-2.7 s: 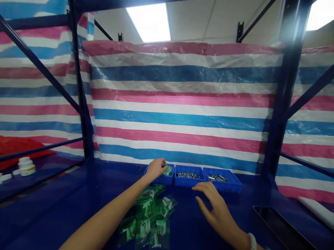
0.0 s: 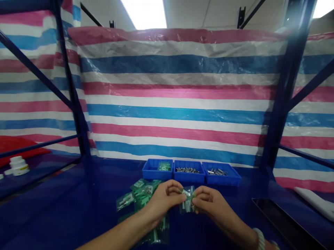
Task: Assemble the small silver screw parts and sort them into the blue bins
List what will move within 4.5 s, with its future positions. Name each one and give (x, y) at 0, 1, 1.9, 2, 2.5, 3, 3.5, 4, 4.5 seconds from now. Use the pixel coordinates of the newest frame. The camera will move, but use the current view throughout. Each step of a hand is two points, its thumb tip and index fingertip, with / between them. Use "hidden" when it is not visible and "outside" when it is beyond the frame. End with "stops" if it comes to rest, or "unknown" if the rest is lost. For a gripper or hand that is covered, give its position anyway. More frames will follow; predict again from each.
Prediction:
small green bag of screw parts: (187, 199) (165, 164) (165, 167) (164, 168) (164, 168) (164, 168) (164, 168) hidden hidden
small green bag of screw parts: hidden hidden hidden hidden hidden (187, 199) (190, 198) (168, 163) (167, 165)
left hand: (187, 197)/(183, 191) (164, 157)/(163, 156) (166, 168)/(169, 169) (166, 171)/(172, 171) (175, 202)/(176, 203) (186, 194)/(183, 187) (180, 207)/(186, 211) (164, 162)/(164, 158) (165, 163)/(163, 159)
right hand: (191, 198)/(193, 200) (200, 190)/(194, 182) (198, 194)/(193, 193) (198, 194)/(193, 193) (196, 195)/(192, 192) (191, 199)/(194, 203) (204, 198)/(201, 206) (199, 187)/(196, 177) (196, 191)/(193, 183)

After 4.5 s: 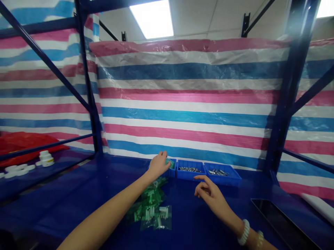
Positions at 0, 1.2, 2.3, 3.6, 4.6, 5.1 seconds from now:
small green bag of screw parts: hidden (187, 191) (169, 163) stops
small green bag of screw parts: hidden hidden hidden (187, 184) (191, 185) (156, 162)
left hand: (169, 162)/(168, 158) (188, 180)/(187, 186) (159, 159)/(158, 156) (186, 176)/(186, 181) (181, 183)/(184, 185) (156, 155)/(155, 154)
right hand: (196, 187)/(194, 180) (191, 192)/(194, 195) (201, 192)/(195, 191) (191, 190)/(194, 190) (203, 189)/(197, 189) (200, 186)/(196, 183)

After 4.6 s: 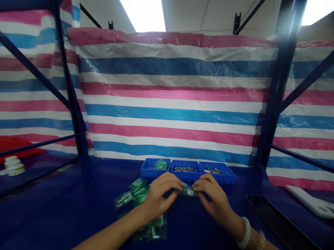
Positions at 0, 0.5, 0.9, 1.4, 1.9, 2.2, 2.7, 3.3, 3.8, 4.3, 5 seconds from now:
small green bag of screw parts: (188, 190) (149, 163) (150, 165) hidden hidden hidden hidden hidden (150, 166) (150, 166) hidden
small green bag of screw parts: hidden hidden hidden hidden hidden hidden hidden hidden (174, 186) (185, 195) (164, 162)
left hand: (176, 187)/(180, 189) (149, 156)/(147, 155) (152, 160)/(150, 157) (159, 163)/(157, 160) (161, 163)/(158, 162) (161, 163)/(159, 162) (161, 162)/(159, 159) (164, 160)/(159, 160) (171, 181)/(172, 182) (186, 192)/(184, 186) (161, 161)/(159, 161)
right hand: (200, 191)/(194, 192) (197, 188)/(192, 186) (196, 191)/(191, 189) (196, 190)/(191, 190) (196, 191)/(192, 192) (196, 191)/(191, 192) (195, 192)/(191, 193) (194, 193)/(190, 195) (191, 193)/(188, 187) (187, 196)/(190, 198) (195, 190)/(191, 186)

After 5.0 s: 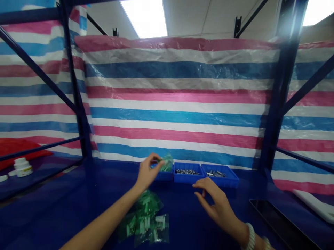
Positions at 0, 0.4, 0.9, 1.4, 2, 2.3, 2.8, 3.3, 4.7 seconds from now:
small green bag of screw parts: (166, 164) (154, 167) (152, 168) (152, 168) (152, 168) (152, 168) hidden hidden hidden
small green bag of screw parts: hidden hidden (149, 204) (173, 193) (189, 197) (180, 182) (151, 166) stops
small green bag of screw parts: hidden hidden hidden hidden hidden hidden (147, 195) (147, 195) (186, 200)
left hand: (163, 163)/(162, 163) (150, 165)/(152, 164) (147, 210)/(150, 196) (171, 201)/(177, 185) (182, 199)/(186, 207) (173, 178)/(173, 177) (150, 161)/(150, 159) (153, 164)/(153, 163) (187, 195)/(182, 188)
right hand: (198, 193)/(193, 188) (198, 192)/(193, 193) (196, 197)/(191, 196) (187, 201)/(185, 194) (202, 198)/(198, 204) (199, 195)/(195, 190) (197, 193)/(194, 190) (196, 196)/(192, 193) (189, 196)/(191, 199)

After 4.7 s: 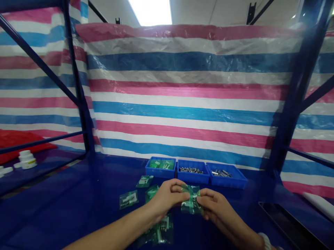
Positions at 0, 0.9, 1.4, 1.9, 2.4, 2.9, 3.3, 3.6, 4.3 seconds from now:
small green bag of screw parts: (192, 200) (154, 157) (156, 164) (156, 164) hidden hidden hidden hidden hidden
small green bag of screw parts: (145, 181) (145, 181) (145, 181) (144, 183) (184, 186) (199, 198) (160, 158) (159, 164) (158, 163)
small green bag of screw parts: hidden (155, 193) (155, 193) (155, 193) (155, 193) (155, 193) (155, 193) (155, 193) (161, 184)
left hand: (193, 196)/(187, 188) (154, 153)/(153, 147) (151, 162)/(151, 154) (148, 176)/(142, 177) (181, 180)/(175, 174) (189, 206)/(194, 215) (161, 156)/(158, 151) (153, 161)/(154, 158) (162, 192)/(165, 178)
right hand: (195, 197)/(197, 199) (205, 196)/(198, 196) (203, 198)/(196, 195) (202, 198)/(196, 195) (198, 193)/(195, 190) (213, 201)/(206, 205) (208, 190)/(201, 184) (207, 192)/(200, 191) (205, 193)/(199, 190)

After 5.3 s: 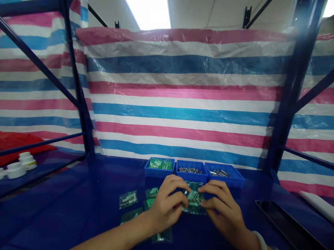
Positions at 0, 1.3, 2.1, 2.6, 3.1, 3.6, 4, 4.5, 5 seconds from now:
small green bag of screw parts: (194, 198) (156, 164) (156, 164) (156, 164) hidden hidden hidden hidden hidden
small green bag of screw parts: (128, 199) (127, 202) (186, 200) (194, 198) (168, 161) (169, 164) stops
small green bag of screw parts: (151, 193) (151, 193) (151, 193) (151, 193) (151, 193) (151, 193) (151, 193) (169, 184) (192, 195)
left hand: (182, 200)/(188, 208) (132, 195)/(133, 186) (191, 194)/(180, 190) (184, 197)/(191, 204) (165, 158)/(165, 156) (167, 161)/(166, 159) (165, 164)/(167, 163) (170, 190)/(172, 179) (189, 194)/(184, 189)
right hand: (207, 201)/(203, 207) (200, 188)/(197, 187) (193, 203)/(191, 202) (206, 200)/(202, 206) (204, 188)/(202, 178) (204, 186)/(201, 180) (204, 187)/(200, 181) (200, 187)/(198, 181) (195, 196)/(198, 198)

